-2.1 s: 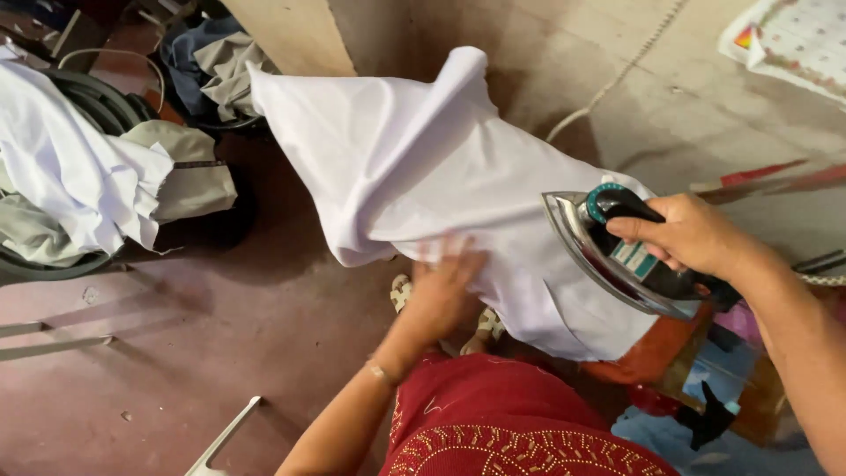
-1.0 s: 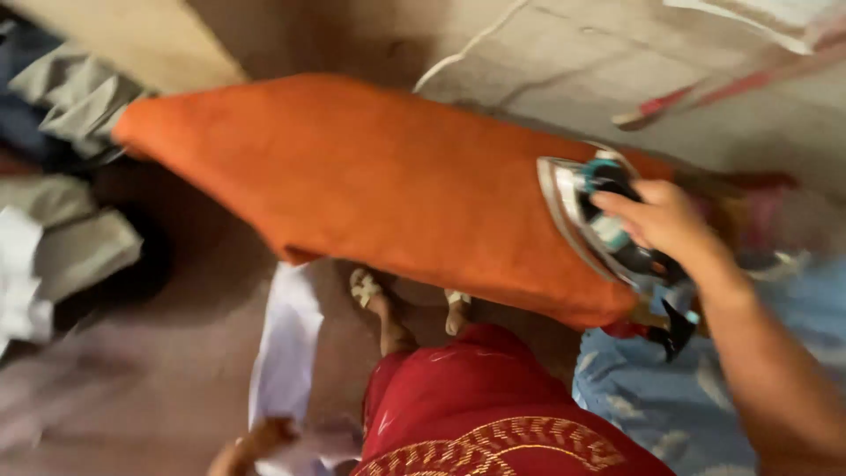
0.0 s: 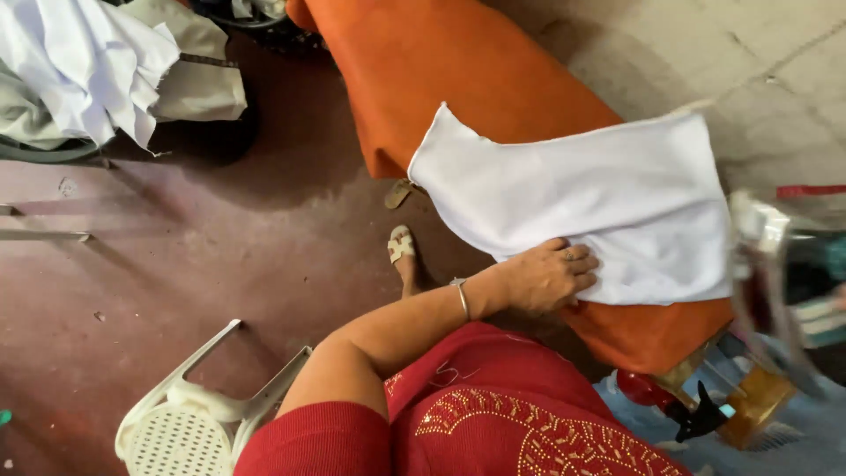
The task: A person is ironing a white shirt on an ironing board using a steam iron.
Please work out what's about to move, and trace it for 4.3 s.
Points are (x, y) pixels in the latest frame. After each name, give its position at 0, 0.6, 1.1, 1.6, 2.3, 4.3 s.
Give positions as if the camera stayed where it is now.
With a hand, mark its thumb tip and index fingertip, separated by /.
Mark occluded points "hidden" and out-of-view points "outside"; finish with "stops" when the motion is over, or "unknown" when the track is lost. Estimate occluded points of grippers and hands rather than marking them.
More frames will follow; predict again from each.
white fabric garment: (588, 198) (590, 227) (776, 193) (483, 134) (503, 115) (679, 111)
black and teal iron: (749, 295) (758, 335) (792, 398) (730, 350) (815, 355) outside
left hand: (578, 303)/(589, 279) (575, 192)/(574, 164) (721, 12)/(727, 22) (354, 76)/(343, 72) (567, 245)/(571, 251) outside/(505, 15)

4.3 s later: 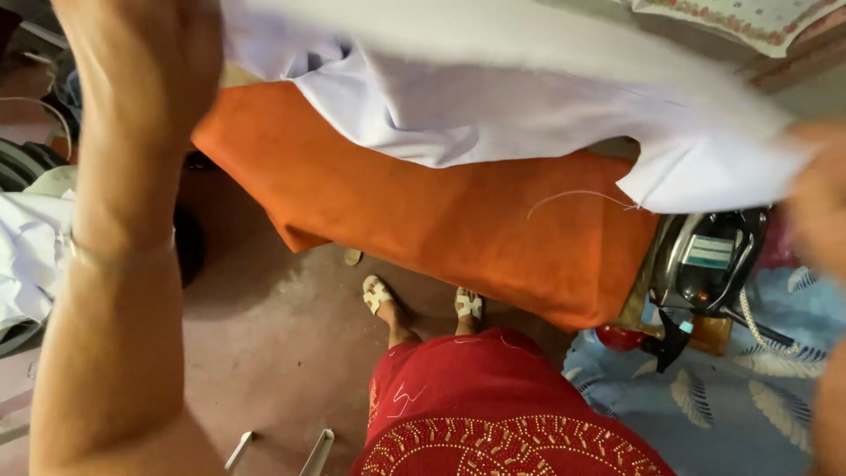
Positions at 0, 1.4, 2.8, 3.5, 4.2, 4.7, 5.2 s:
white fabric garment: (496, 93) (379, 162) stops
black and teal iron: (707, 258) (678, 239) (324, 206) (296, 242) (310, 246) (416, 255) (407, 217)
left hand: (224, 82)/(248, 93) (394, 200)/(358, 155) (335, 209)/(298, 182) (318, 213)/(295, 183) (335, 214)/(307, 183) (331, 205)/(306, 179) (357, 223)/(311, 192)

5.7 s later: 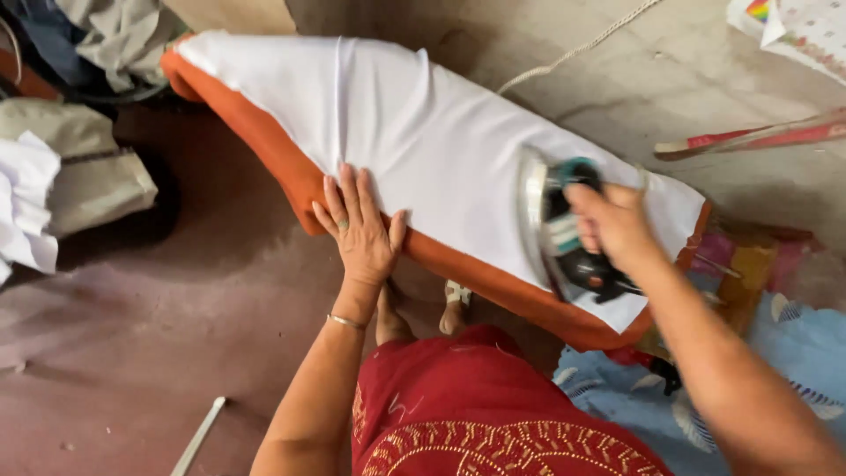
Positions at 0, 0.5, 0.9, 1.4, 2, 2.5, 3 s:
black and teal iron: (571, 227) (481, 191) (652, 265) (527, 186) (598, 257) (473, 217) (676, 285)
left hand: (404, 212)/(362, 173) (390, 205)/(353, 165) (397, 201)/(352, 162) (395, 201)/(351, 162) (390, 204)/(350, 165) (367, 209)/(348, 170) (362, 200)/(350, 165)
right hand: (566, 188)/(576, 218) (459, 142)/(468, 175) (639, 241)/(651, 259) (492, 168)/(511, 186) (585, 230)/(598, 252) (431, 225)/(473, 226) (663, 279)/(666, 267)

